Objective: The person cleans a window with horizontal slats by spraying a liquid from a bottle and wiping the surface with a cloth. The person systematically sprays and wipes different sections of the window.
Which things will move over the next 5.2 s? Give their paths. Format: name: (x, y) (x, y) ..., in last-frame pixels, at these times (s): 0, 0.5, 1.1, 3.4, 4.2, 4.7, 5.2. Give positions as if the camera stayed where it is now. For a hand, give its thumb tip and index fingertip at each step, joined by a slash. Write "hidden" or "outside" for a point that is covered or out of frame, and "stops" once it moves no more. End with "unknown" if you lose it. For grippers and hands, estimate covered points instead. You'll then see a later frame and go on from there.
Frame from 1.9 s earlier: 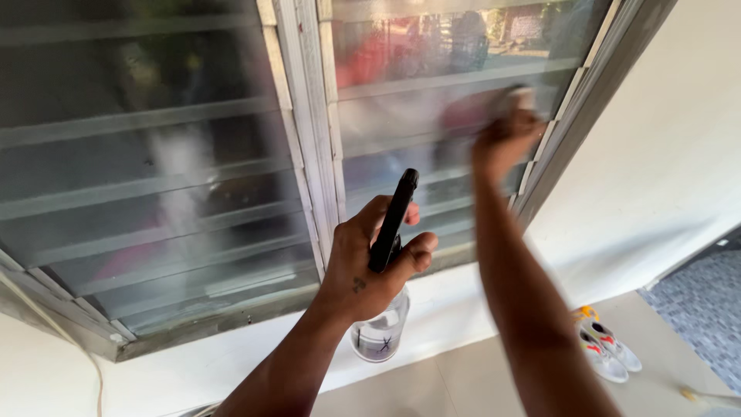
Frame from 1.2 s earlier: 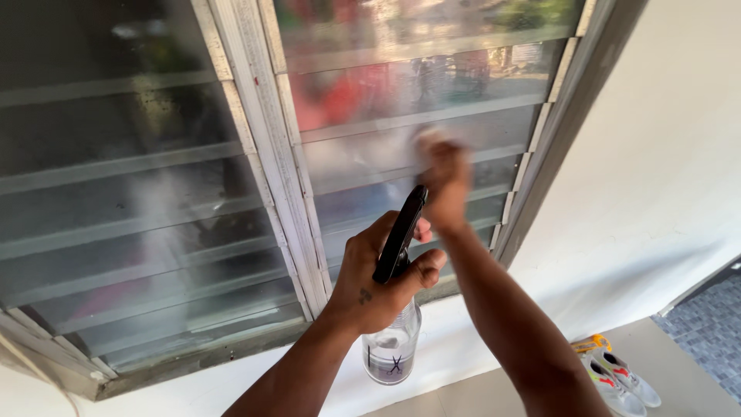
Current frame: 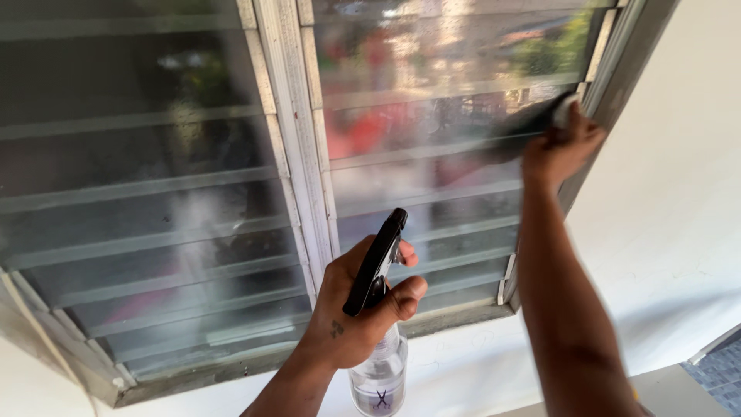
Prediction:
clear spray bottle with black trigger: (380, 327) (394, 334) (373, 334) (331, 321) (322, 310) (317, 299) (319, 290)
small white cloth: (565, 111) (562, 89) (440, 65) outside outside outside outside
left hand: (412, 286)/(406, 263) (417, 303)/(428, 267) (402, 300)/(403, 262) (357, 292)/(354, 241) (350, 292)/(344, 243) (350, 286)/(340, 228) (354, 285)/(347, 221)
right hand: (549, 132)/(571, 116) (568, 104)/(567, 85) (451, 83)/(428, 64) (465, 20)/outside outside outside outside

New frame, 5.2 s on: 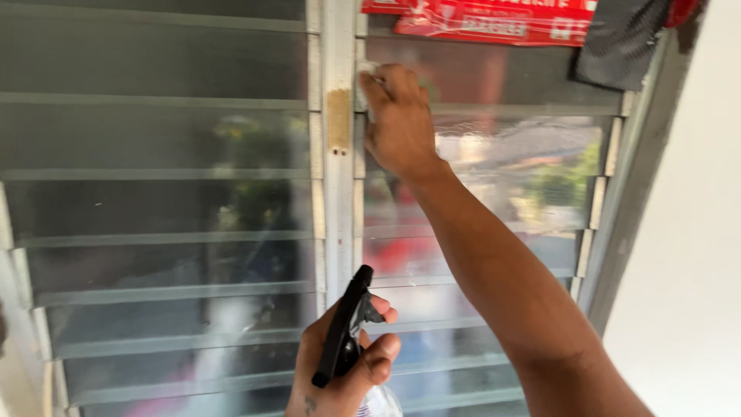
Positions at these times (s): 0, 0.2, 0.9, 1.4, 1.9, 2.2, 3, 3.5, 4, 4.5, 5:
clear spray bottle with black trigger: (361, 371) (355, 363) (374, 351) (406, 306) (388, 302) (368, 339) outside (85, 384) outside outside outside
small white cloth: (369, 79) (477, 68) (616, 63) (498, 73) (528, 74) (451, 87) (350, 168) (252, 173) (91, 142) (212, 105) outside
left hand: (391, 365)/(386, 313) (381, 357)/(374, 297) (405, 340)/(393, 289) (436, 260)/(430, 233) (422, 236)/(410, 218) (414, 285)/(395, 272) (243, 374)/(234, 361) (126, 306)/(122, 296) (8, 272)/(21, 258) outside outside
right hand: (387, 123)/(373, 83) (465, 104)/(473, 76) (588, 106)/(598, 61) (519, 109)/(516, 72) (516, 72)/(519, 75) (537, 79)/(503, 72) (363, 202)/(347, 178) (280, 196)/(256, 169) (162, 178)/(140, 147) (229, 144)/(212, 106) (8, 145)/outside

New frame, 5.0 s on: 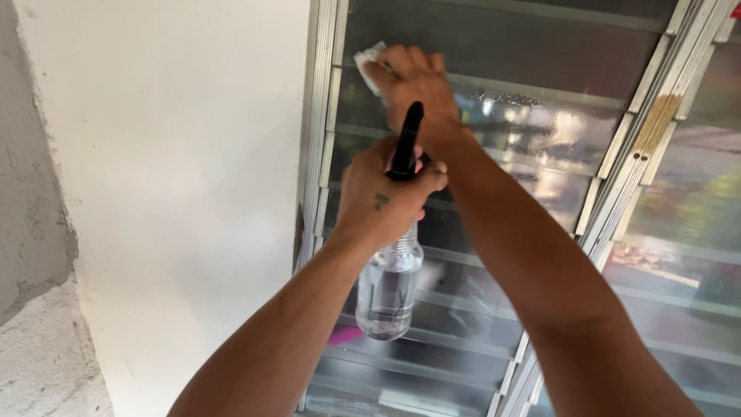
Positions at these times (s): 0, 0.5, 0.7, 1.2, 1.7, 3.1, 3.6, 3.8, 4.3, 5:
clear spray bottle with black trigger: (395, 232) (379, 288) (374, 287) (384, 304) (394, 313) (376, 360) (362, 358) (366, 335) (370, 316) (331, 339)
small white cloth: (372, 65) (484, 101) (340, 123) (543, 170) (587, 201) (431, 236) (460, 238) (508, 194) (421, 184) (342, 182)
left hand: (445, 172)/(422, 161) (420, 237)/(410, 225) (409, 238)/(401, 219) (438, 261)/(427, 248) (445, 273)/(431, 255) (419, 325)/(409, 310) (413, 319)/(408, 300) (419, 297)/(413, 277) (423, 267)/(421, 248) (373, 294)/(373, 276)
right hand: (408, 95)/(394, 67) (473, 140)/(479, 107) (362, 154)/(353, 127) (525, 194)/(532, 172) (563, 234)/(567, 200) (442, 263)/(435, 236) (465, 261)/(453, 237) (511, 222)/(510, 193) (522, 240)/(520, 215) (352, 216)/(343, 186)

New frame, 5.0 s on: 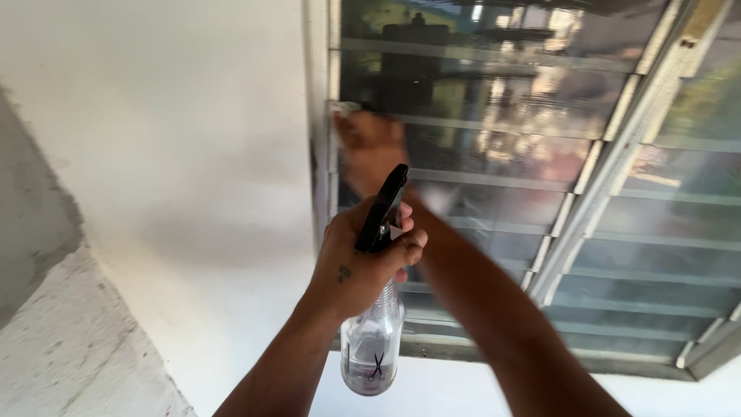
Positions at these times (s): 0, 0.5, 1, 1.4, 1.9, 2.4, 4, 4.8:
clear spray bottle with black trigger: (379, 290) (342, 275) (329, 283) (317, 308) (316, 329) (326, 348) (361, 340) (389, 313)
small white cloth: (344, 112) (332, 34) (319, 22) (310, 113) (314, 203) (317, 212) (432, 235) (425, 264)
left hand: (416, 239)/(410, 218) (367, 224)/(357, 208) (352, 231)/(341, 217) (338, 252)/(328, 241) (337, 276)/(326, 263) (353, 297)/(342, 283) (385, 301)/(381, 285) (414, 283)/(417, 265)
right hand: (359, 151)/(346, 117) (358, 82)/(330, 45) (342, 73)/(315, 37) (331, 138)/(309, 111) (331, 211)/(313, 194) (325, 226)/(315, 212) (444, 246)/(445, 231) (431, 265)/(430, 257)

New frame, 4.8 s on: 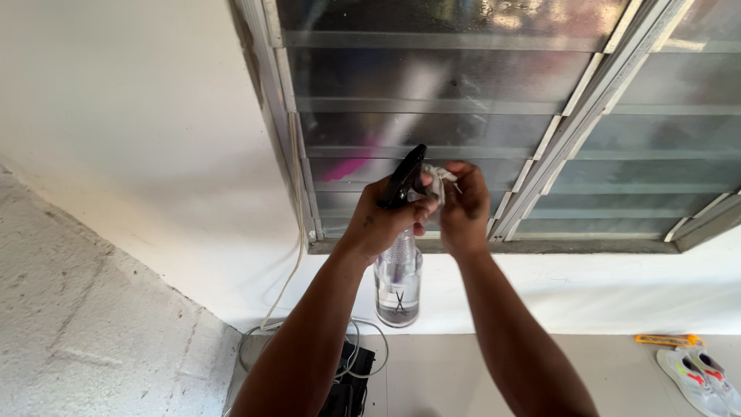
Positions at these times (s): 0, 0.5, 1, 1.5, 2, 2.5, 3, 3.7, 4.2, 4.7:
clear spray bottle with black trigger: (399, 241) (389, 250) (355, 263) (347, 281) (337, 284) (341, 287) (338, 289) (345, 291) (334, 299) (341, 301)
small white cloth: (439, 181) (489, 173) (379, 137) (512, 175) (381, 176) (433, 197) (470, 201) (400, 195) (447, 222) (392, 218)
left hand: (428, 206)/(429, 184) (418, 214)/(417, 183) (392, 232)/(388, 212) (382, 255)/(380, 235) (371, 256)/(367, 236) (376, 263)/(374, 242) (371, 265)/(369, 246) (375, 266)/(372, 248) (364, 275)/(363, 256) (369, 279)/(369, 258)
right hand: (443, 180)/(442, 171) (480, 177)/(487, 166) (390, 153)/(385, 140) (501, 187)/(510, 171) (383, 189)/(370, 184) (431, 203)/(436, 188) (468, 213)/(461, 197) (402, 214)/(391, 199) (447, 221)/(438, 221) (393, 222)/(390, 218)

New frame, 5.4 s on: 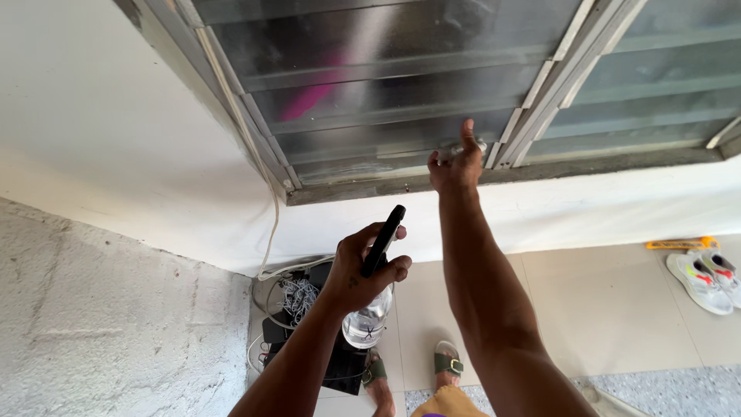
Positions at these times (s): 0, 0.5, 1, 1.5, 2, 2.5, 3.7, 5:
clear spray bottle with black trigger: (370, 292) (376, 296) (375, 306) (354, 307) (356, 285) (362, 282) (309, 296) (329, 279)
small white cloth: (463, 149) (446, 156) (466, 150) (451, 153) (453, 156) (482, 155) (395, 170) (473, 145)
set of linked glass window slats: (394, 75) (390, 81) (397, 78) (408, 71) (398, 77) (403, 71) stops
left hand: (403, 259)/(402, 236) (412, 264)/(410, 240) (415, 269)/(408, 241) (392, 273)/(384, 246) (394, 254)/(387, 233) (398, 254)/(391, 230) (345, 260)/(342, 241) (364, 251)/(364, 230)
right hand: (469, 121)/(464, 137) (467, 120)/(457, 139) (471, 138)/(459, 143) (474, 124)/(458, 133) (467, 123)/(461, 149) (476, 162)/(481, 159) (396, 171)/(390, 163) (442, 160)/(460, 134)

